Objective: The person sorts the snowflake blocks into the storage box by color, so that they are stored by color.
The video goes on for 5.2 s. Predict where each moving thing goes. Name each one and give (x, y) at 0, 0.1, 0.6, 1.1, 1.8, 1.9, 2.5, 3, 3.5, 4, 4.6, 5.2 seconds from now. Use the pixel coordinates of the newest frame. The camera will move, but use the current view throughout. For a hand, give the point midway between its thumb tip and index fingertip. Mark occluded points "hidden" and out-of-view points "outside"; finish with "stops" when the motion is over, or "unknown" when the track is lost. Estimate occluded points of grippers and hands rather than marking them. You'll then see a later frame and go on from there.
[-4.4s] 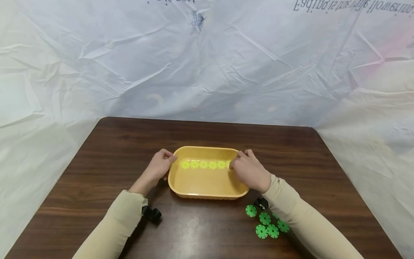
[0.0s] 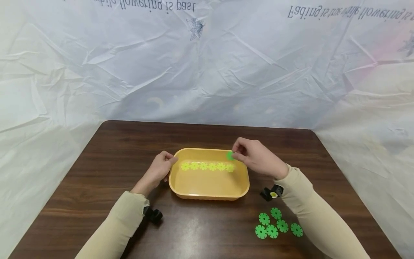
green snowflake block: (231, 155) (224, 154) (195, 168) (194, 174) (190, 176) (189, 175) (186, 176) (183, 174) stops
right hand: (234, 156) (226, 155) (197, 166) (195, 172) (192, 174) (190, 174) (191, 178) (191, 182) (204, 171) (255, 170) (272, 206) (271, 208)

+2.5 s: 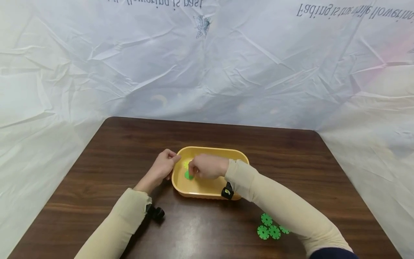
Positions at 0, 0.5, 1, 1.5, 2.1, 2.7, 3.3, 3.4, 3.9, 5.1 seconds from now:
green snowflake block: (280, 215) (280, 215) (280, 215) (280, 215) (280, 215) (277, 211) (274, 207) (274, 206) (274, 207) (273, 204)
right hand: (194, 177) (195, 182) (208, 170) (259, 170) (276, 208) (275, 209) (275, 212) (275, 211) (275, 210) (274, 203)

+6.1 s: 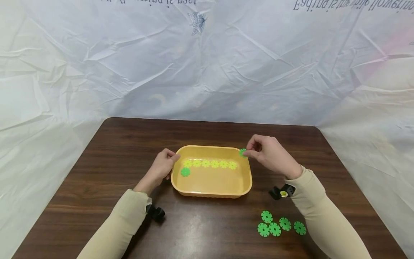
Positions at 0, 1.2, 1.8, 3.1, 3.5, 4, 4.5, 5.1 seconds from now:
green snowflake block: (243, 153) (196, 168) (195, 170) stops
right hand: (247, 155) (197, 166) (199, 168) (215, 166) (258, 173) (266, 212) (266, 216) (268, 217)

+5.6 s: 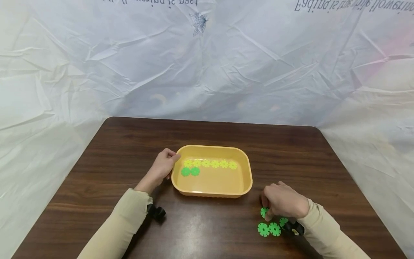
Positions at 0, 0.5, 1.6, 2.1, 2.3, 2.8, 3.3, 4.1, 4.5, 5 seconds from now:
green snowflake block: (265, 213) (266, 213) (265, 213) (263, 206) (265, 194) (260, 168) (235, 159) (209, 164) (212, 173) (211, 174)
right hand: (269, 218) (268, 217) (269, 216) (268, 205) (268, 196) (263, 169) (238, 162) (214, 164) (218, 172) (213, 177)

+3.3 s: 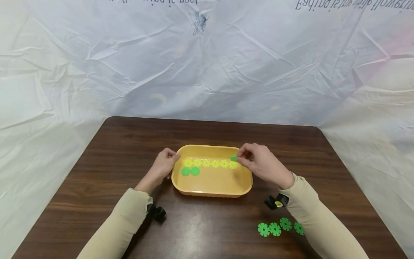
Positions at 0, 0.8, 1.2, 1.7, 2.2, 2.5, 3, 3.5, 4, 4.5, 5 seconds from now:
green snowflake block: (235, 158) (209, 164) (212, 173) (211, 174) (205, 172) stops
green snowflake block: (285, 224) (285, 224) (285, 224) (285, 224) (285, 224) (285, 224) (285, 224) (285, 224) (281, 215) (279, 211) (276, 207)
right hand: (239, 161) (214, 164) (218, 172) (214, 176) (213, 171) (220, 164) (257, 163) (285, 207) (284, 209) (281, 218) (278, 212)

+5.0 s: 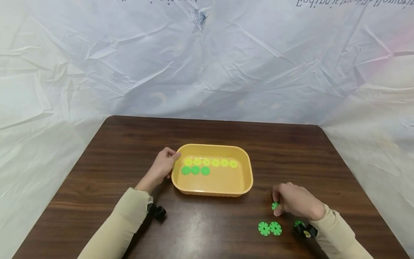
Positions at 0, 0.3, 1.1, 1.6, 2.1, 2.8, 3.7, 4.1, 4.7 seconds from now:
green snowflake block: (276, 206) (274, 204) (270, 200) (268, 200) (267, 184) (251, 158) (221, 173) (216, 174) (215, 172)
right hand: (278, 211) (276, 207) (272, 200) (269, 199) (269, 185) (256, 162) (226, 173) (222, 175) (219, 177)

